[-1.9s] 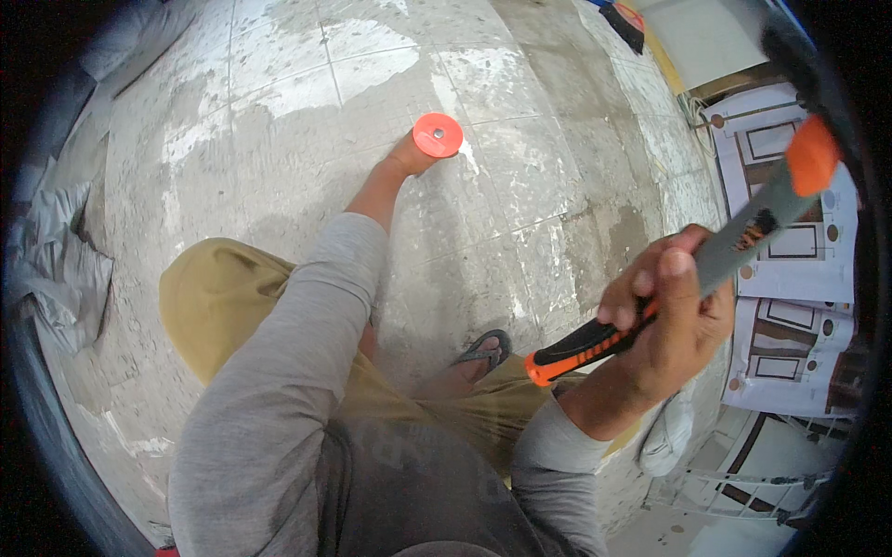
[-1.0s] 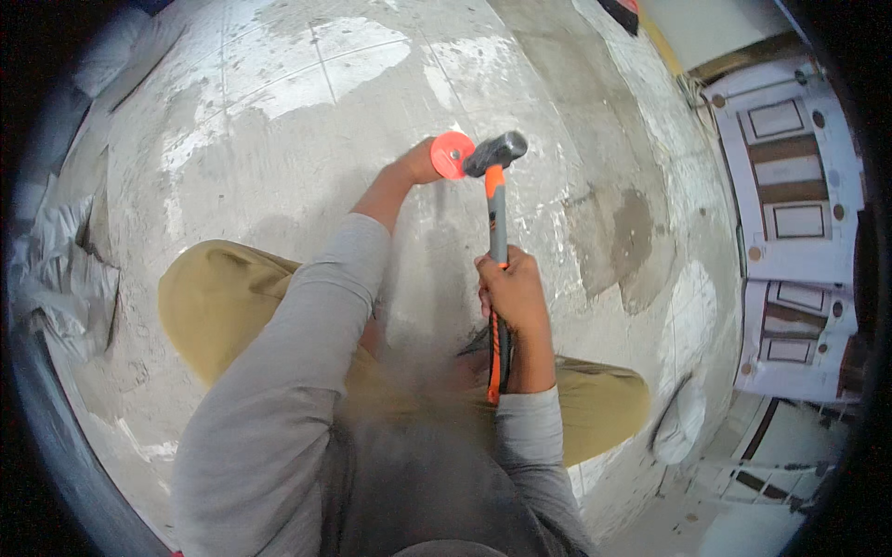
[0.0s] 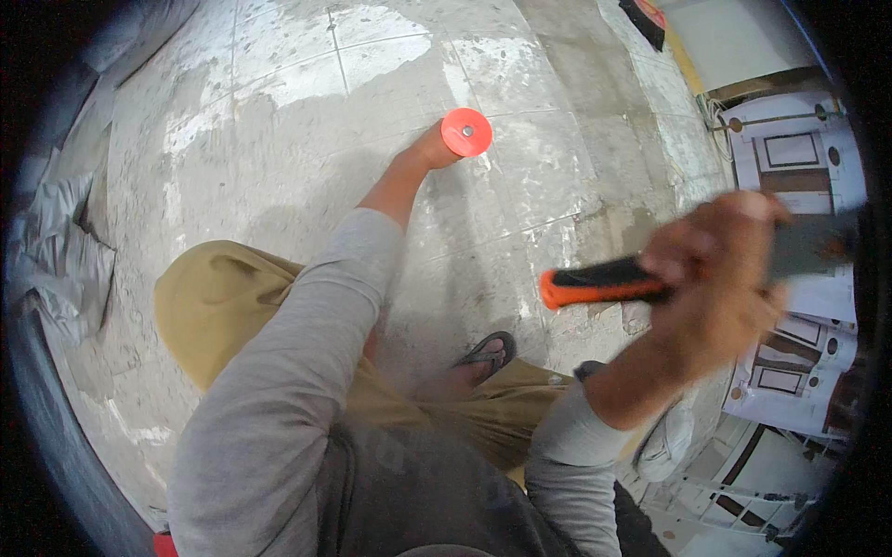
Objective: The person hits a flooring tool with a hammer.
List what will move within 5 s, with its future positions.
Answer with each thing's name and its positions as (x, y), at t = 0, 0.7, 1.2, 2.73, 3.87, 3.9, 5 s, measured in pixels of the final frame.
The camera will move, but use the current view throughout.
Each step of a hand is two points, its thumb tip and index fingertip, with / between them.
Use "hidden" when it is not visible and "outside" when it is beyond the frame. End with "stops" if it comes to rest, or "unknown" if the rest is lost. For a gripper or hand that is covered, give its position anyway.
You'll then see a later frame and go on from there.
sledge hammer with orange and grey handle: (794, 246) (672, 244) (573, 213) (525, 216) (561, 201) (532, 217) (745, 216)
chisel with round orange hand guard: (466, 132) (457, 128) (474, 143) (478, 131) (493, 138) (496, 142) (475, 135)
left hand: (476, 143)/(477, 126) (468, 142)/(464, 124) (485, 154)/(486, 138) (493, 140)/(497, 123) (494, 155)/(498, 137) (500, 165)/(507, 147) (477, 146)/(477, 129)
right hand: (721, 206)/(710, 202) (629, 270)/(627, 273) (536, 237)/(543, 235) (511, 232)/(517, 242) (536, 219)/(542, 227) (522, 240)/(527, 248) (654, 184)/(656, 188)

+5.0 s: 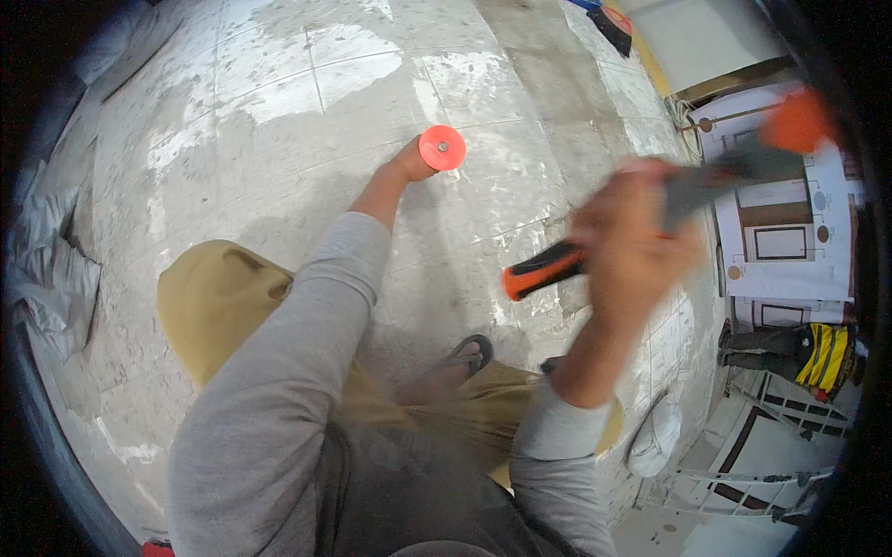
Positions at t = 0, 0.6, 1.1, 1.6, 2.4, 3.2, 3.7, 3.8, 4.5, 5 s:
sledge hammer with orange and grey handle: (690, 192) (530, 272) (790, 266) (502, 279) (746, 228) (568, 266) (644, 215) (491, 236) (584, 266) (504, 263)
chisel with round orange hand guard: (442, 148) (421, 136) (441, 153) (423, 149) (439, 160) (426, 151) (427, 160) (439, 165) (423, 157) (452, 183)
left hand: (444, 158)/(444, 142) (436, 149)/(438, 134) (445, 164)/(445, 148) (437, 160)/(438, 141) (444, 171)/(447, 157) (438, 164)/(436, 143) (435, 174)/(435, 156) (450, 179)/(453, 162) (432, 166)/(435, 150) (454, 191)/(456, 178)
right hand: (598, 173)/(601, 177) (506, 300)/(510, 307) (738, 234)/(725, 238) (481, 295)/(485, 305) (658, 189)/(656, 195) (532, 297)/(535, 304) (559, 210)/(563, 214) (481, 261)/(488, 268) (549, 294)/(552, 302) (476, 282)/(478, 289)

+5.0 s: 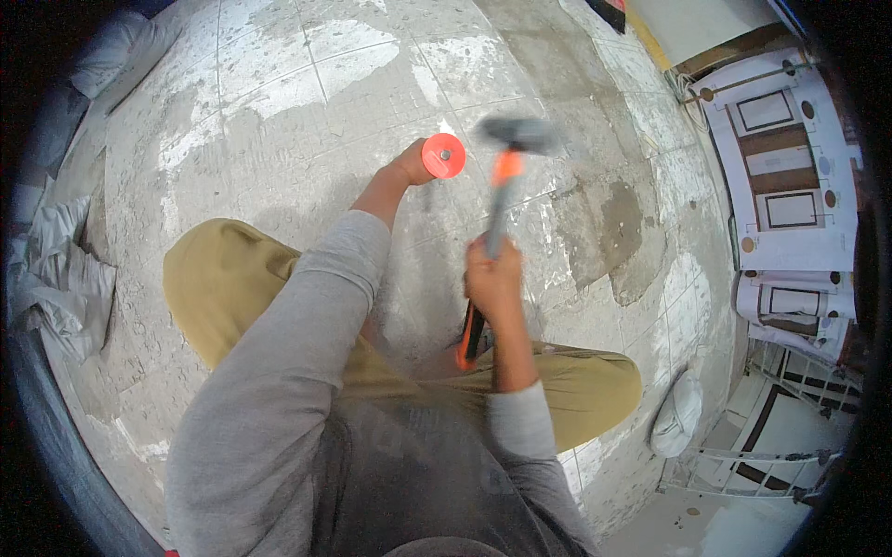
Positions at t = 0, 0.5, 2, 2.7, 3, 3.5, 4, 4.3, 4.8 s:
sledge hammer with orange and grey handle: (498, 220) (544, 245) (608, 203) (484, 244) (522, 236) (654, 185) (494, 253) (513, 235) (721, 169)
chisel with round orange hand guard: (443, 156) (402, 118) (413, 142) (401, 136) (398, 130) (426, 150) (378, 124) (404, 118) (437, 135)
left hand: (446, 163)/(447, 150) (413, 128)/(413, 115) (425, 150)/(422, 135) (416, 147)/(417, 133) (417, 139)/(415, 126) (436, 161)/(435, 146) (395, 131)/(393, 122) (424, 128)/(417, 114) (444, 144)/(445, 128)
right hand: (471, 242)/(475, 249) (517, 264)/(517, 268) (567, 233)/(570, 236) (466, 264)/(469, 271) (499, 258)/(502, 266) (578, 189)/(578, 197) (480, 273)/(482, 281) (491, 261)/(496, 268) (659, 167)/(656, 175)

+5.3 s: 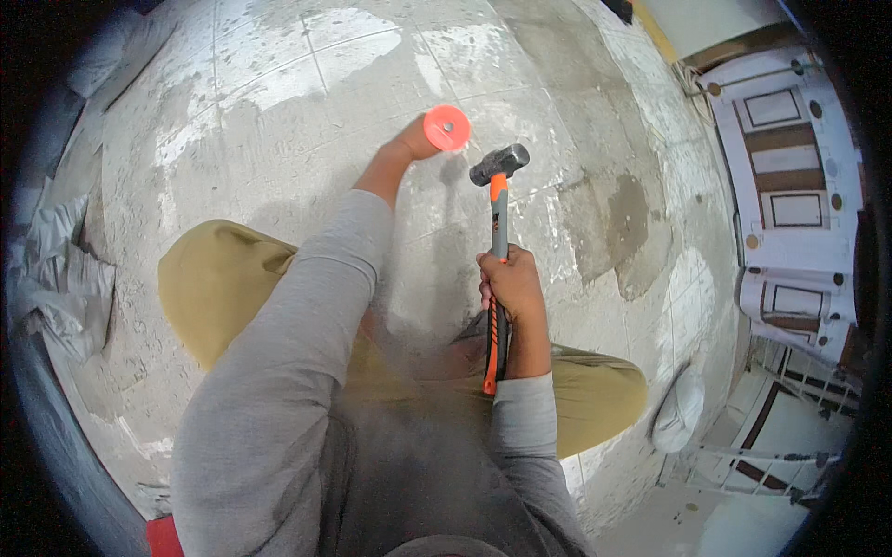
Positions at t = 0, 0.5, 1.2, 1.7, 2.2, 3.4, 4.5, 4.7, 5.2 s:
sledge hammer with orange and grey handle: (499, 237) (567, 230) (536, 200) (550, 256) (793, 257) (713, 234) (609, 243) (753, 269) (490, 264)
chisel with round orange hand guard: (446, 128) (450, 131) (466, 142) (439, 121) (461, 142) (445, 142) (444, 147) (453, 154) (406, 142)
left hand: (456, 140)/(459, 123) (462, 142)/(457, 123) (472, 156)/(474, 140) (455, 136)/(451, 118) (470, 153)/(470, 136) (459, 155)/(457, 137) (458, 156)/(460, 139) (461, 162)/(465, 149) (425, 149)/(428, 137)
right hand: (485, 256)/(488, 265) (538, 252)/(541, 258) (521, 225)/(524, 227) (525, 274)/(527, 283) (750, 235)/(738, 236) (670, 252)/(664, 256) (575, 276)/(578, 281) (691, 263)/(688, 266) (479, 282)/(481, 292)

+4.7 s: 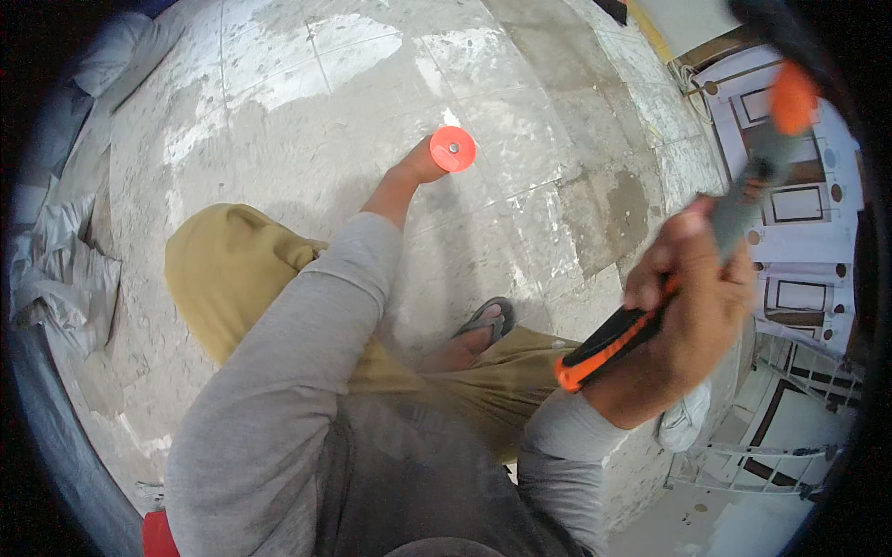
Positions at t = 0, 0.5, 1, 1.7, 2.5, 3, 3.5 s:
sledge hammer with orange and grey handle: (736, 209) (489, 249) (550, 228) (492, 222) (612, 215) (497, 244) (517, 245)
chisel with round orange hand guard: (452, 149) (406, 139) (448, 141) (454, 151) (449, 148) (459, 173) (442, 134)
left hand: (459, 156)/(463, 144) (425, 145)/(427, 134) (459, 151)/(455, 133) (464, 159)/(464, 143) (462, 162)/(462, 145) (454, 169)/(455, 158) (459, 146)/(453, 129)
right hand: (674, 207)/(672, 214) (479, 267)/(480, 277) (524, 250)/(526, 255) (486, 237)/(494, 240) (578, 243)/(580, 247) (484, 260)/(489, 264) (497, 269)/(502, 277)

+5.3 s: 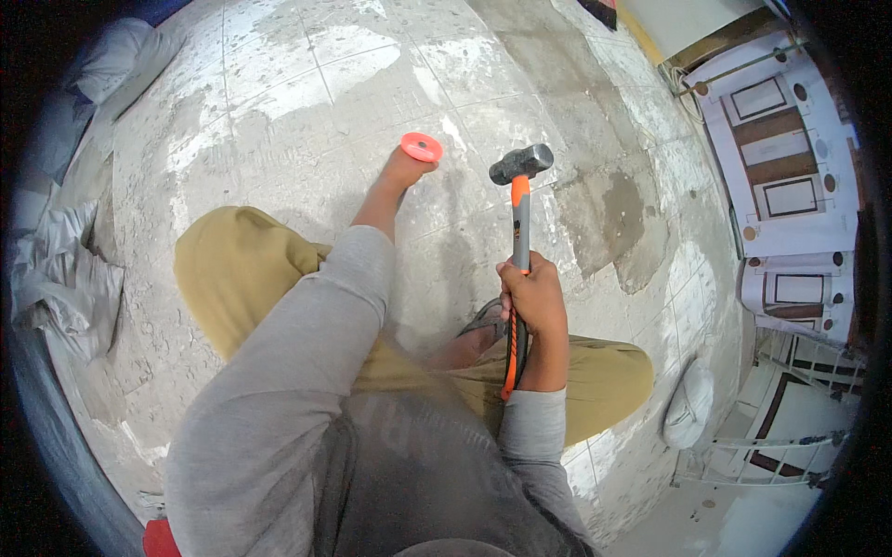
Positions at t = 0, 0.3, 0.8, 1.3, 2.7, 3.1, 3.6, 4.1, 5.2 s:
sledge hammer with orange and grey handle: (521, 242) (522, 247) (486, 271) (486, 274) (529, 246) (660, 193) (505, 247) (563, 223) (555, 243)
chisel with round orange hand guard: (421, 148) (417, 132) (394, 131) (432, 141) (418, 132) (446, 152) (441, 172) (446, 148) (441, 143)
left hand: (439, 159)/(432, 146) (441, 136)/(431, 128) (419, 133)/(408, 125) (449, 149)/(442, 138) (443, 139)/(434, 127) (461, 162)/(456, 147) (447, 172)/(449, 160) (465, 159)/(454, 138) (456, 154)/(454, 141)
right hand: (501, 264)/(507, 273) (503, 269)/(508, 277) (477, 288)/(483, 298) (476, 296)/(482, 306) (510, 270)/(515, 277) (619, 210)/(624, 216) (488, 269)/(491, 276) (535, 252)/(539, 259) (529, 265)/(533, 272)

